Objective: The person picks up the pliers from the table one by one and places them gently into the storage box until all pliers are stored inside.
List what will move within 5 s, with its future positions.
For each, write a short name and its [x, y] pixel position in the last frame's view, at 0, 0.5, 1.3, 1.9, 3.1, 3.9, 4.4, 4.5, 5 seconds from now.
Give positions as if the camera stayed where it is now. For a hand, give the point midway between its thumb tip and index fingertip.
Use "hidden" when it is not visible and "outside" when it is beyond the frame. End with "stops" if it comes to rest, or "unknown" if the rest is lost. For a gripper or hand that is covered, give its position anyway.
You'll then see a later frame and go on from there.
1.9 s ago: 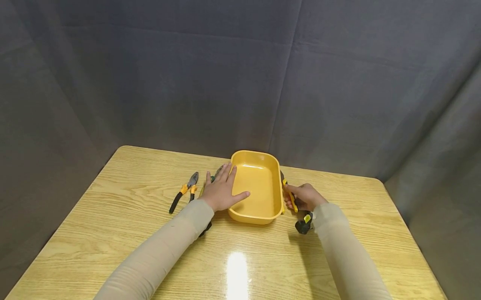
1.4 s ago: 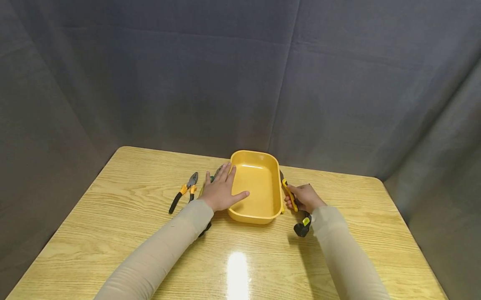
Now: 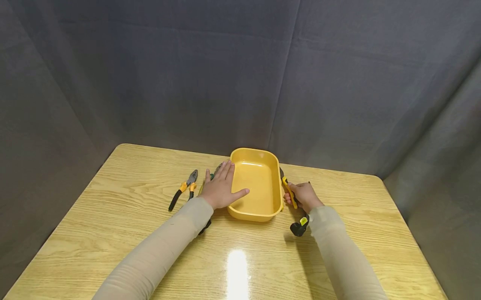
yellow and black pliers: [287, 187] [289, 185] [290, 182] [294, 179] [290, 170] [280, 169] [275, 169] [273, 169] [267, 169]
right hand: [285, 185] [288, 184] [292, 183] [296, 180] [290, 172] [282, 171] [277, 171] [276, 171] [271, 170]

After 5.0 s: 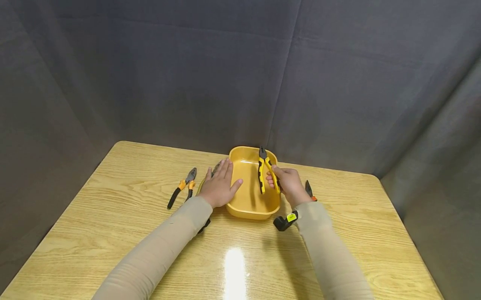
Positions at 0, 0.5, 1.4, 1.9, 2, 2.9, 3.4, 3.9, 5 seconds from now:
yellow and black pliers: [265, 167] [260, 167] [251, 170] [248, 173] [247, 173] [245, 178] [243, 180] [241, 184] [240, 185]
right hand: [269, 169] [264, 169] [256, 172] [252, 174] [252, 175] [249, 178] [249, 179] [245, 182] [243, 183]

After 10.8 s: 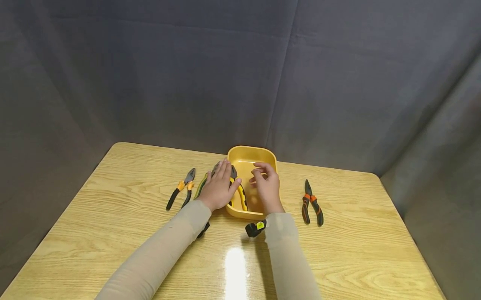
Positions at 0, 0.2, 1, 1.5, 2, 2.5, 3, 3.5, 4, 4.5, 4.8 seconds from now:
right hand: [254, 166] [256, 165] [270, 161] [276, 163] [276, 165] [276, 167] [283, 172] [290, 175] [296, 179] [306, 182] [313, 185]

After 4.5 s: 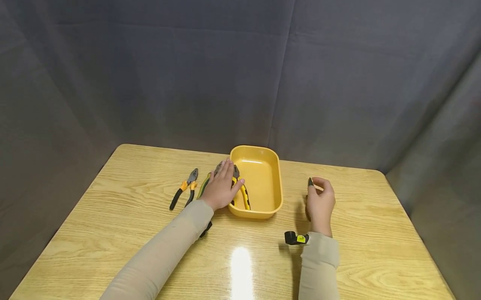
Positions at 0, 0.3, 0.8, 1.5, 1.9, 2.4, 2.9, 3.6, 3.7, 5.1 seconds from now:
right hand: [309, 180] [316, 183] [325, 187] [325, 192] [320, 194] [316, 198] [315, 203] [315, 203] [315, 203] [310, 204]

